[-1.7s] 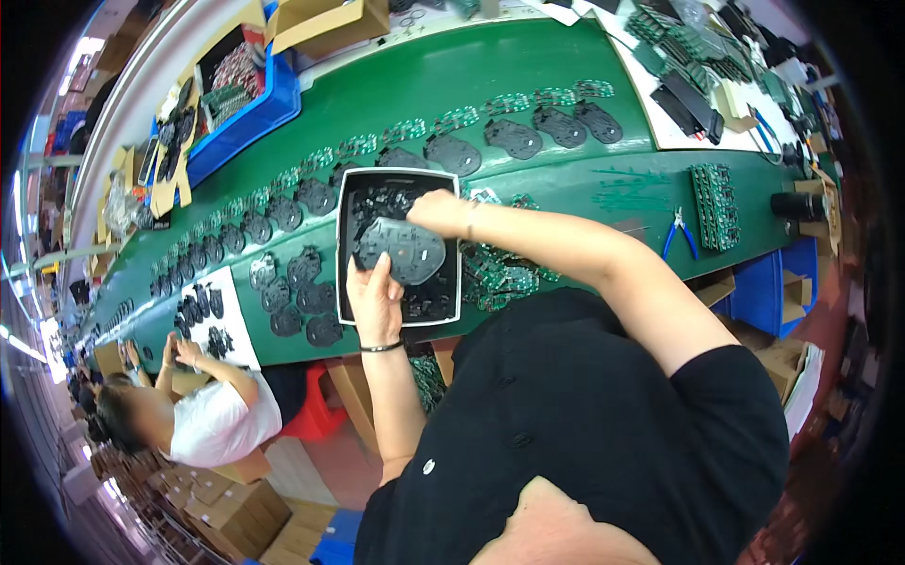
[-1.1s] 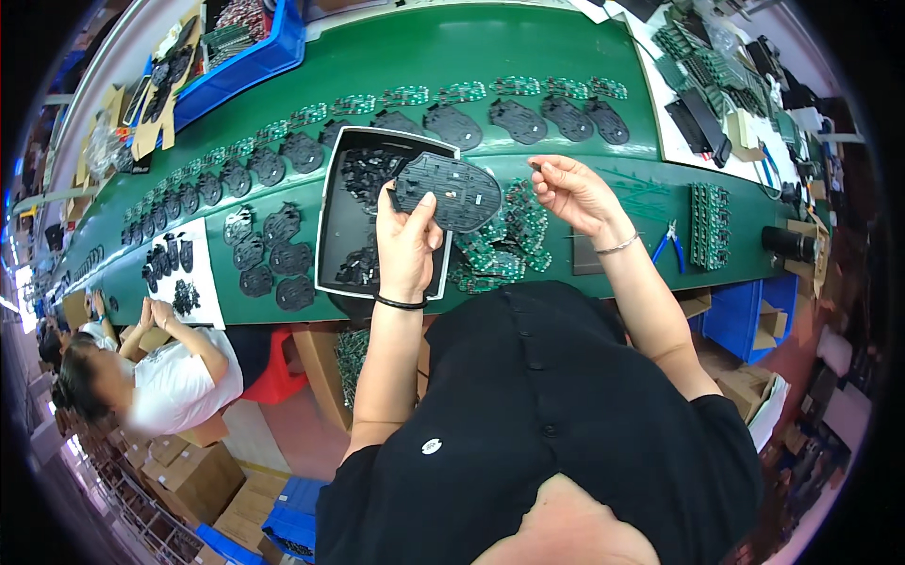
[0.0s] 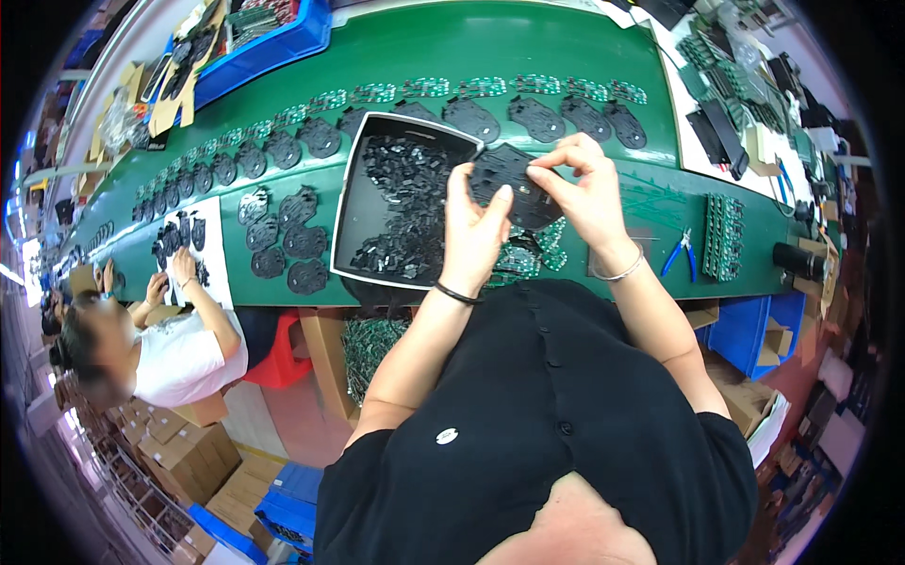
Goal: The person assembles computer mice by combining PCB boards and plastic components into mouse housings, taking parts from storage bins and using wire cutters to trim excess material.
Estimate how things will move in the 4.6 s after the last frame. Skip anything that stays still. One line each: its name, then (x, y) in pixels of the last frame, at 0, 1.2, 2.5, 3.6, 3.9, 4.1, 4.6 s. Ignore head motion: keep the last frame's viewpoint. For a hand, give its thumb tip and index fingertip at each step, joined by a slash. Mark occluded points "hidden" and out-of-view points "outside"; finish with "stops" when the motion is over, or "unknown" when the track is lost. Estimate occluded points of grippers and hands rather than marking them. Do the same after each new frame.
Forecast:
black mouse base plate: (515, 186) (522, 184) (645, 123) stops
green circuit board panel: (723, 237) (723, 237) (723, 237) (719, 232) (734, 229) (653, 225) (557, 206)
left hand: (510, 189)/(483, 166) (508, 185)/(485, 163) (506, 192)/(501, 182) (505, 194)/(504, 186) (525, 196)/(526, 188) (577, 194)/(574, 179) (509, 166)/(530, 168)
right hand: (535, 173)/(540, 169) (563, 169)/(568, 146) (642, 147)/(656, 125) (711, 251)/(743, 233) (720, 252)/(749, 230) (661, 266)/(624, 209) (661, 258)/(693, 246)

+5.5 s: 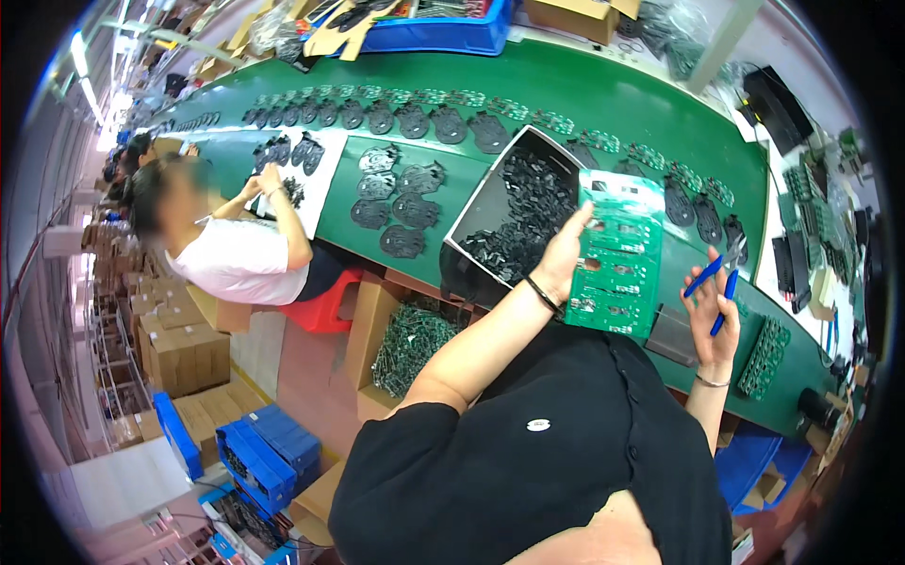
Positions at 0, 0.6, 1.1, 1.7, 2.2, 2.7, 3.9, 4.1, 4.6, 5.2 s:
green circuit board panel: (617, 254) (616, 263) (621, 265) (622, 264) (623, 265) (625, 269) (620, 272) (618, 274) (620, 274) (588, 251)
blue-handled wire cutters: (718, 280) (681, 237) (682, 242) (682, 242) (681, 236) (680, 241) (677, 241) (690, 238) (675, 242) (707, 256)
left hand: (584, 199)/(617, 209) (596, 221)/(617, 211) (600, 227)/(619, 216) (605, 230)/(621, 215) (602, 222)/(622, 212) (609, 225)/(625, 218) (604, 229)/(619, 220) (599, 230)/(615, 221) (603, 229)/(616, 221) (550, 215)/(588, 219)
right hand: (721, 298)/(710, 253) (686, 267)/(698, 219) (691, 272)/(701, 222) (692, 274)/(701, 221) (692, 269)/(702, 218) (691, 272)/(698, 222) (685, 269)/(692, 226) (695, 264)/(706, 221) (687, 272)/(694, 225) (708, 277)/(719, 240)

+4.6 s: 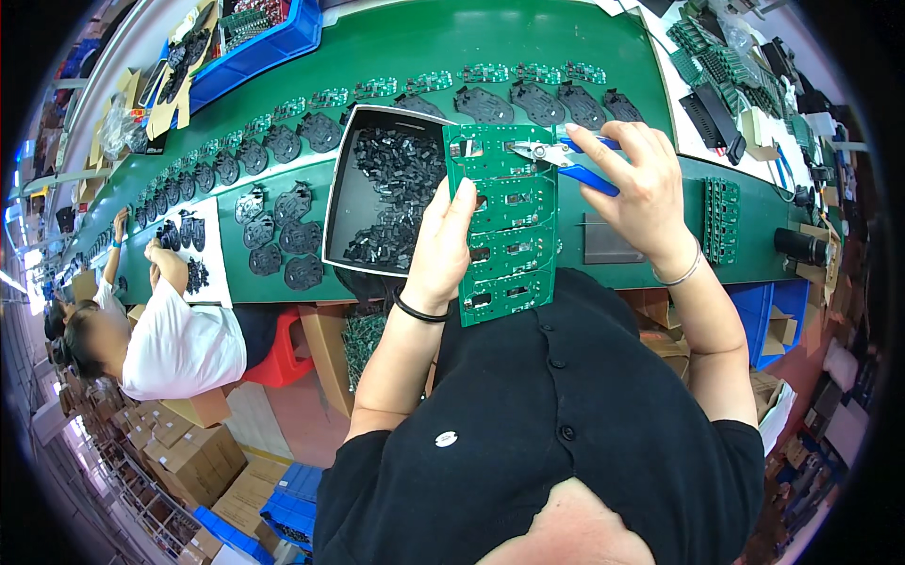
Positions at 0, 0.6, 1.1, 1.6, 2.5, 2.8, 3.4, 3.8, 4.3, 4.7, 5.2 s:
green circuit board panel: (505, 222) (469, 205) (470, 203) (489, 190) stops
blue-handled wire cutters: (561, 157) (608, 156) (561, 176) (598, 170) (559, 173) (551, 172) (552, 173) (543, 174) stops
left hand: (464, 181)/(483, 162) (413, 186)/(457, 170) (410, 170)/(472, 145) (428, 161)/(464, 144) (442, 163)/(465, 147) (438, 165)/(461, 144) (432, 166)/(455, 147) (438, 170)/(459, 149) stops
right hand: (592, 183)/(575, 129) (619, 178)/(616, 133) (584, 204)/(578, 156) (616, 191)/(610, 135) (590, 201)/(575, 143) (586, 198)/(568, 139) (589, 199)/(567, 145) (585, 198)/(560, 141) (578, 198)/(560, 139) stops

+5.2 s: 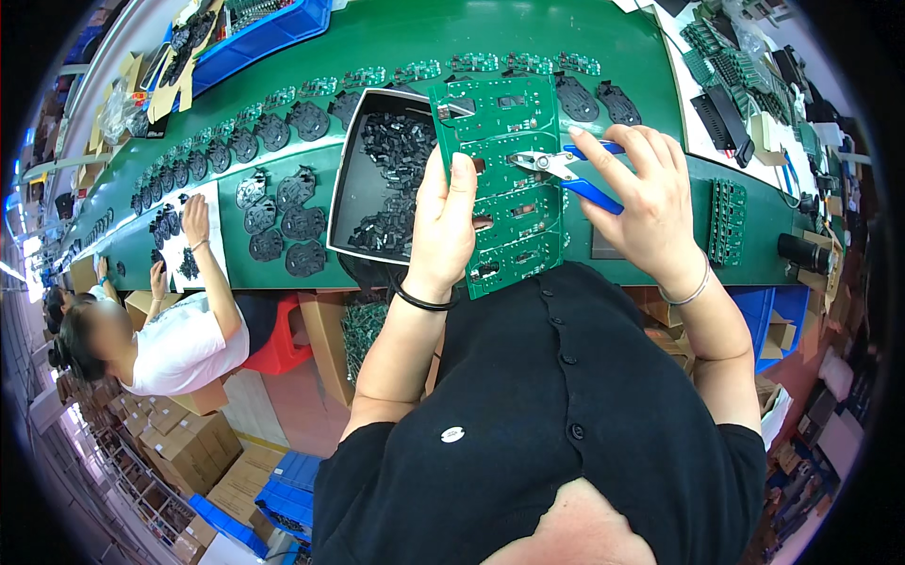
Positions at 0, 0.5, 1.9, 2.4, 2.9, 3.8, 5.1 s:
green circuit board panel: (503, 184) (493, 186) (472, 189) (481, 174) (475, 173) (468, 189) (464, 162)
blue-handled wire cutters: (561, 167) (550, 167) (573, 161) (554, 197) (549, 196) (576, 159) (548, 228)
left hand: (456, 155)/(474, 136) (444, 157)/(466, 137) (405, 151)/(468, 125) (415, 141)/(448, 122) (417, 140)/(442, 121) (406, 154)/(468, 136) (400, 123)/(436, 106)
right hand: (594, 195)/(580, 135) (589, 192)/(570, 135) (592, 185)/(587, 135) (592, 219)/(574, 162) (593, 220)/(567, 165) (595, 188)/(591, 140) (592, 246)/(565, 191)

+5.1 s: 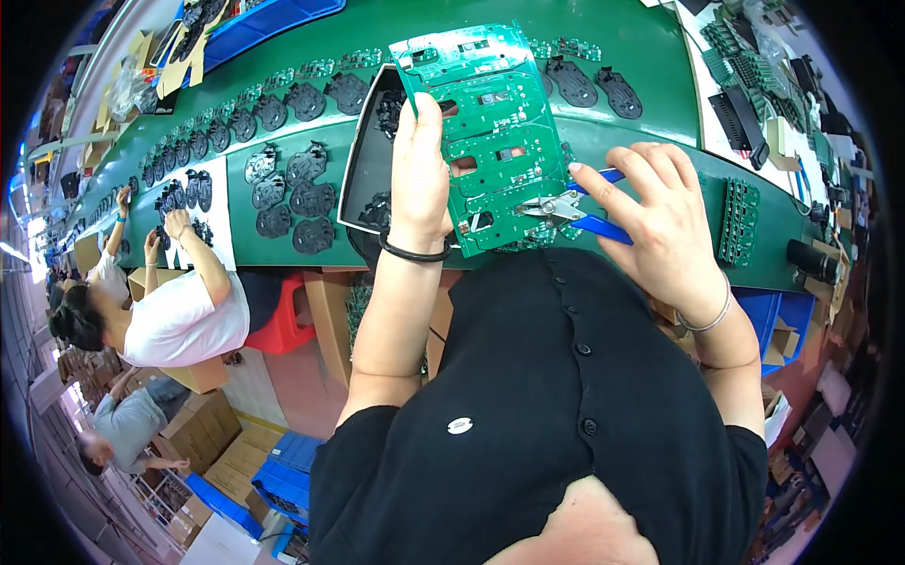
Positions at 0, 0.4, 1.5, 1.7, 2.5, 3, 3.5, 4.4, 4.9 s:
green circuit board panel: (485, 138) (476, 134) (495, 162) (492, 156) (500, 160) (536, 167) (563, 174) (654, 197) (647, 204)
blue-handled wire cutters: (571, 208) (570, 201) (612, 143) (626, 149) (704, 236) (740, 240) stops
left hand: (421, 95)/(458, 80) (411, 94)/(448, 79) (445, 116)/(511, 108) (440, 116)/(504, 113) (468, 115)/(512, 114) (505, 117)/(558, 130) (534, 118)/(562, 132) (640, 179)/(622, 122) (631, 207)/(630, 194)
right hand: (611, 231)/(588, 173) (607, 226)/(588, 169) (604, 173)/(606, 129) (609, 185)/(619, 136) (667, 219)/(666, 214) (625, 170)/(627, 153) (704, 219)/(695, 229) (678, 222)/(685, 213) (660, 212)/(665, 208)

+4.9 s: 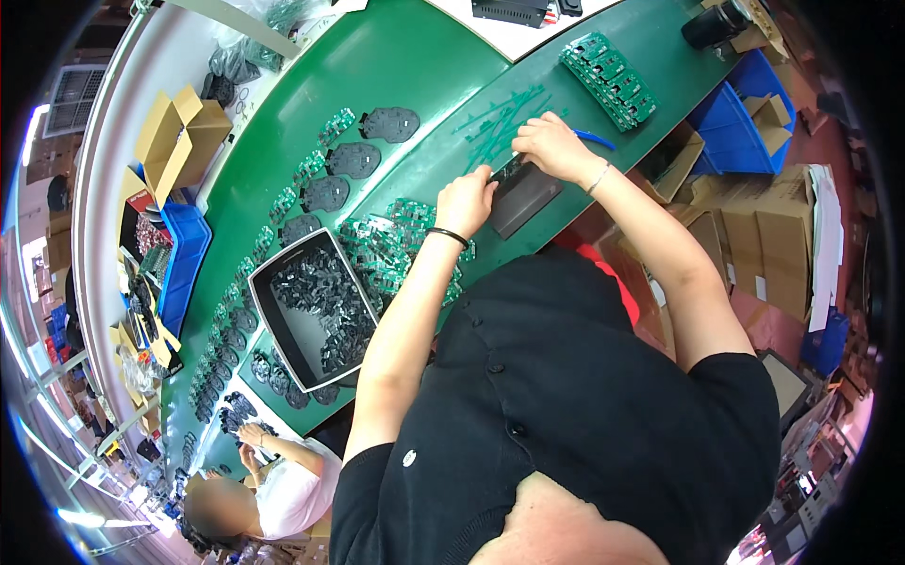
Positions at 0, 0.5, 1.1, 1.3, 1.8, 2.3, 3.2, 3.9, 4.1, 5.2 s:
green circuit board panel: (508, 169) (517, 168) (501, 173) (491, 165) (453, 159) (414, 193) (437, 185) (500, 170) (506, 174) (522, 182)
left hand: (496, 187)/(487, 177) (501, 190)/(495, 188) (482, 189)/(477, 177) (472, 170)/(465, 153) (438, 181)/(432, 155) (410, 218)/(437, 185) (411, 203)/(412, 176) (489, 194)/(483, 169) (496, 197)/(488, 179) (504, 210)/(504, 202)
right hand: (526, 161)/(526, 155) (539, 160)/(534, 157) (520, 161)/(512, 147) (502, 146)/(484, 130) (482, 163)/(489, 167) (492, 140)/(492, 136) (466, 205)/(464, 197) (526, 163)/(525, 148) (527, 165)/(526, 152) (545, 180)/(538, 169)

